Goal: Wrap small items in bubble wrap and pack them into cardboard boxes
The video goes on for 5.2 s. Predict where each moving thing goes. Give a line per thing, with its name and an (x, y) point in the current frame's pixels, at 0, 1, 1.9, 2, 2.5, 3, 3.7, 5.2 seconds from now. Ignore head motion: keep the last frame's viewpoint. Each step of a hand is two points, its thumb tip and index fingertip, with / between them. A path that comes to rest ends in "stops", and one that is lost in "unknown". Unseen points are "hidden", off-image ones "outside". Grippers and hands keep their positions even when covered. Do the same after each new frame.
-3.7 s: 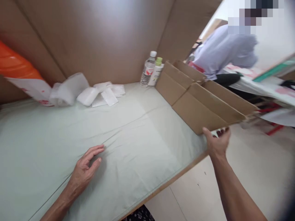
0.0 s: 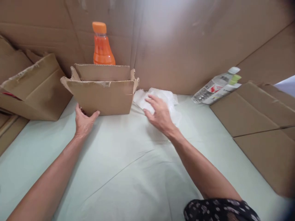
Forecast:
long bubble wrap strip: (164, 106) (205, 159) (116, 193) (109, 194) (102, 204) (80, 195) (89, 163) (93, 175)
left hand: (99, 111)/(83, 101) (147, 167)/(150, 163) outside outside outside outside (80, 216)/(91, 199) (77, 191)/(74, 175)

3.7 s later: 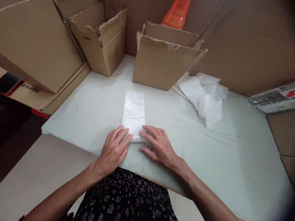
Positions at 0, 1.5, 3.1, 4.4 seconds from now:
cardboard box of purple-and-white packs: (166, 58) (166, 58) (166, 58) (158, 97)
long bubble wrap strip: (134, 115) (132, 126) (247, 141) (149, 131)
left hand: (125, 143)/(134, 137) (125, 128)/(124, 118) (158, 113)/(183, 111) (137, 107)/(127, 95)
right hand: (141, 143)/(140, 133) (140, 136)/(136, 130) (227, 146)/(243, 136) (174, 124)/(176, 122)

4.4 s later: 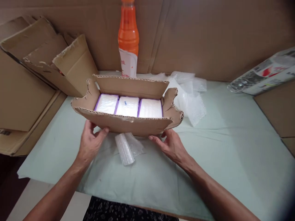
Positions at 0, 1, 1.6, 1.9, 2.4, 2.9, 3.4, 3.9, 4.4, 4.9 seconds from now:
cardboard box of purple-and-white packs: (128, 110) (130, 73) (130, 73) (130, 73) (130, 73) (130, 73) (130, 73) (136, 88) (146, 105) (146, 105)
long bubble wrap strip: (128, 147) (131, 148) (136, 144) (145, 144) (120, 145) (123, 146) (126, 148) (123, 154) (121, 161) (145, 60)
left hand: (107, 127)/(98, 116) (127, 154)/(123, 149) (105, 154)/(107, 150) (98, 150)/(99, 140) (108, 139)/(108, 126) (105, 141)/(107, 129) (109, 145)/(110, 143) (108, 149)/(108, 153) (105, 160)/(105, 162) (103, 39)/(111, 39)
right hand: (151, 134)/(156, 130) (140, 139)/(140, 139) (164, 138)/(168, 141) (182, 137)/(186, 130) (114, 153)/(113, 135) (137, 139)/(135, 137) (150, 117)/(153, 111) (151, 93)/(148, 97) (141, 152)/(139, 140) (194, 66)/(178, 62)

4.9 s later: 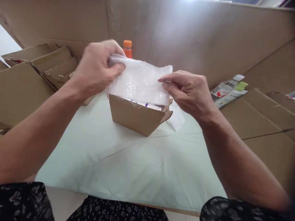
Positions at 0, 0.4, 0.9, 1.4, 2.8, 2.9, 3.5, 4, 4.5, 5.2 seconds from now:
cardboard box of purple-and-white packs: (139, 113) (139, 113) (139, 113) (135, 109) hidden hidden (232, 113) stops
long bubble wrap strip: (140, 82) (137, 104) (138, 102) (139, 102) hidden hidden hidden hidden hidden hidden
cardboard box of red snack packets: (62, 72) (62, 72) (62, 72) (62, 72) (62, 72) (62, 72) (62, 72) (62, 72) (79, 79) (113, 127)
bubble wrap strip: hidden hidden hidden hidden hidden hidden hidden (172, 92) (161, 98) (161, 98)
left hand: (119, 70)/(121, 69) (124, 100)/(124, 99) (129, 95)/(125, 100) (115, 113)/(110, 105) (152, 163)/(153, 159) (150, 162)/(151, 159) (149, 160)/(154, 160) (121, 146)/(125, 143) (82, 81)/(82, 79) (95, 143)/(90, 138)
right hand: (165, 87)/(158, 84) (155, 109)/(152, 114) (155, 108)/(150, 112) (149, 126)/(153, 114) unknown

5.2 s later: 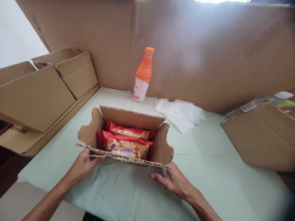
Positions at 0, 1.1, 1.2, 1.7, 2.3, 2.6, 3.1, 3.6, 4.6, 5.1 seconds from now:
cardboard box of red snack packets: (127, 141) (136, 95) (136, 95) (136, 95) (136, 95) (136, 95) (136, 95) (136, 95) (136, 95) (144, 107)
bubble wrap strip: (182, 112) (181, 109) (181, 110) (173, 163) (172, 169) (168, 174) (161, 179) (154, 178) (165, 169) (203, 152)
left hand: (104, 154)/(100, 146) (120, 109)/(109, 99) (120, 115)/(112, 102) (140, 201)/(148, 172) (152, 184)/(157, 168) (151, 192)/(160, 178) (148, 192)/(158, 181) (144, 186)/(151, 172) (144, 133)/(149, 123) (134, 111)/(140, 113)
right hand: (152, 170)/(150, 147) (170, 104)/(171, 101) (179, 107)/(177, 103) (156, 194)/(149, 193) (168, 206)/(164, 197) (176, 206)/(171, 195) (173, 206)/(168, 192) (165, 189)/(158, 178) (164, 170)/(161, 168) (203, 156)/(202, 151)

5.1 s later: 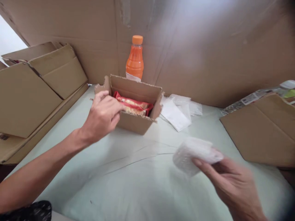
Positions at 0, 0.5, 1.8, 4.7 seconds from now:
cardboard box of red snack packets: (130, 106) (122, 144) (114, 127) hidden
bubble wrap strip: (195, 155) (171, 124) hidden hidden
cardboard box with white item: (27, 100) (27, 100) (27, 100) (55, 132)
left hand: (119, 112)/(125, 113) (91, 159)/(101, 159) (99, 150)/(95, 134) (13, 163)/(12, 154)
right hand: (195, 159)/(195, 153) (151, 135)/(157, 136) (138, 150)/(143, 132) (147, 186)/(144, 174)

